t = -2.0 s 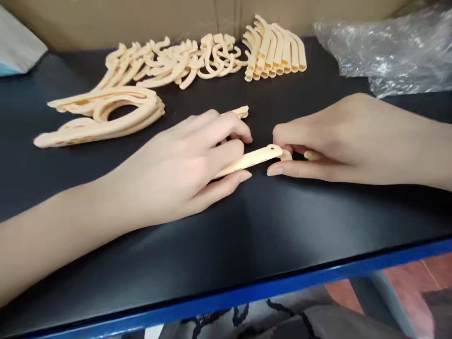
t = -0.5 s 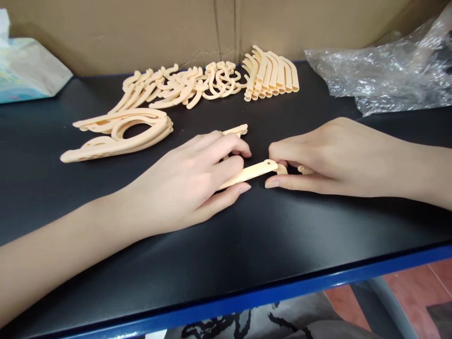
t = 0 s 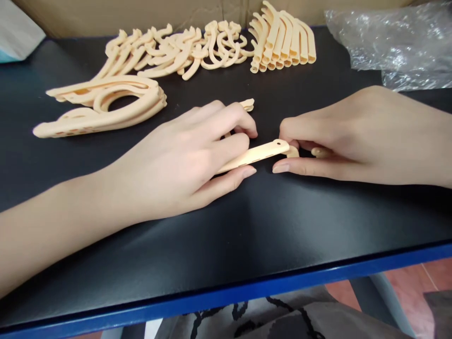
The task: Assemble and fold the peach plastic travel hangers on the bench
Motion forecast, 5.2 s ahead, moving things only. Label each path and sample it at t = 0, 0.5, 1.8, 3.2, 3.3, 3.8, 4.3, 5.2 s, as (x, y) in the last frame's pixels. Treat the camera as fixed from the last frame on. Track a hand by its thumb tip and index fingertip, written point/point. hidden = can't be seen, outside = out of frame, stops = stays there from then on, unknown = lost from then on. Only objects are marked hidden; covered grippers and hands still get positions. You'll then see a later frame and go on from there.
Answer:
peach folding hanger body: (233, 148) (231, 146) (226, 147) (222, 141) stops
small peach hooked hanger end piece: (295, 152) (296, 150) hidden (295, 124) (296, 121) (297, 128) (295, 133) (299, 134)
left hand: (249, 169)/(242, 164) (248, 168)/(243, 165) (247, 167)/(246, 159) (254, 163)/(225, 179) (255, 163)/(222, 180) (252, 160)/(231, 181) (255, 159)/(242, 174) (252, 159)/(241, 174)
right hand: (279, 165)/(306, 156) (277, 167)/(307, 159) (277, 154)/(298, 158) (285, 134)/(294, 143) (284, 133)/(293, 143) (292, 131)/(308, 149) (275, 150)/(300, 156) (272, 145)/(310, 149)

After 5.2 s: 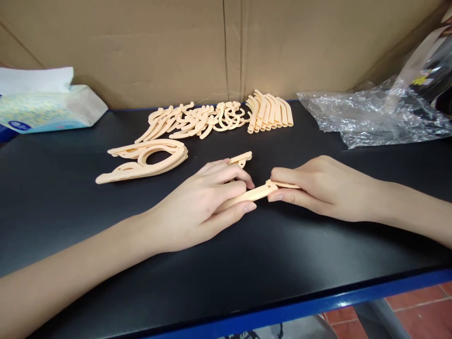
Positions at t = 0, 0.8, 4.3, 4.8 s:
small peach hooked hanger end piece: (283, 185) (281, 183) (264, 170) (264, 170)
left hand: (252, 203)/(244, 212) (252, 204)/(244, 211) (251, 210)/(236, 216) (250, 210)/(239, 214)

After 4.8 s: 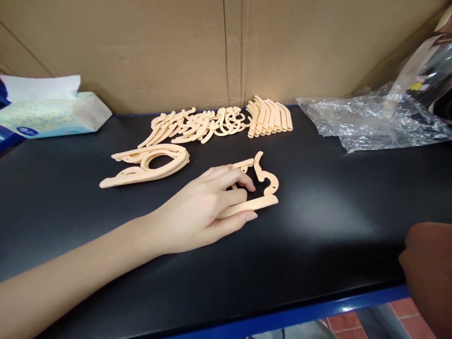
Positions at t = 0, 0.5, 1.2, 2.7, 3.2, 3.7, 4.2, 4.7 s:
peach folding hanger body: (233, 192) (233, 193) (235, 206) (236, 218) (239, 216) (241, 216) (241, 216) (239, 211)
small peach hooked hanger end piece: (265, 175) (265, 175) (268, 198) (276, 212) (279, 209) (280, 209) (281, 210) (287, 206)
left hand: (251, 214)/(240, 218) (250, 213)/(241, 216) (255, 222)/(241, 229) (257, 246)/(230, 255) (259, 231)/(264, 213) (257, 229)/(258, 214) (254, 222)/(258, 216) (246, 201)/(255, 193)

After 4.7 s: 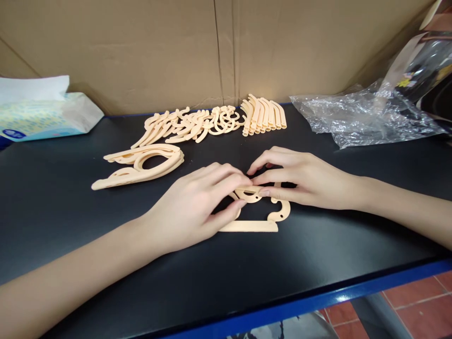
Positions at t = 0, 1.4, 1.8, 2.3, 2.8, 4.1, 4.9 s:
peach folding hanger body: (234, 209) (309, 230) (311, 225) (298, 229) (295, 227) (253, 202) (252, 188)
small peach hooked hanger end piece: (281, 202) hidden (306, 174) (305, 177) (305, 179) (272, 159) (276, 161)
left hand: (241, 199)/(250, 191) (236, 194)/(249, 174) (239, 200)/(255, 179) (243, 203)/(255, 180) (239, 200)/(256, 187) (238, 195)/(254, 185) (239, 198)/(248, 194)
right hand: (260, 196)/(251, 191) (265, 203)/(254, 197) (269, 173)/(276, 175) (268, 199)/(261, 203) (335, 236)/(343, 218) (278, 203)/(269, 207) (271, 182)/(257, 179)

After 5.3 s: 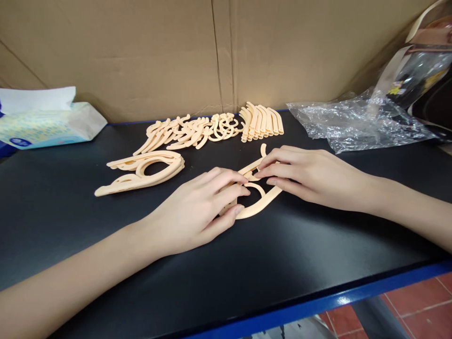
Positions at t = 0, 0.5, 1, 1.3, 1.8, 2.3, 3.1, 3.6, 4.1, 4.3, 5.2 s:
small peach hooked hanger end piece: (268, 160) (278, 169) (287, 177) hidden hidden hidden hidden hidden (291, 173) (289, 178) (284, 165)
right hand: (271, 179)/(257, 181) (285, 170)/(262, 169) (292, 170)/(263, 171) (287, 172)/(263, 172) (286, 172)/(265, 172) (285, 172)/(266, 171) (283, 174)/(266, 173) (284, 176)/(266, 173) (285, 178)/(270, 173) (277, 186)/(265, 174) (272, 200)/(264, 185)

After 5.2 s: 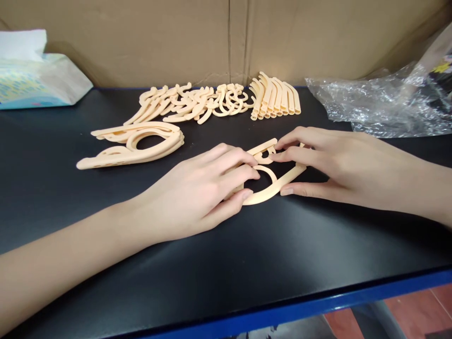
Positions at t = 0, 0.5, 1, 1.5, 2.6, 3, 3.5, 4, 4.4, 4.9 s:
small peach hooked hanger end piece: (302, 147) (301, 147) (303, 145) (310, 133) (312, 132) (312, 133) hidden hidden hidden hidden

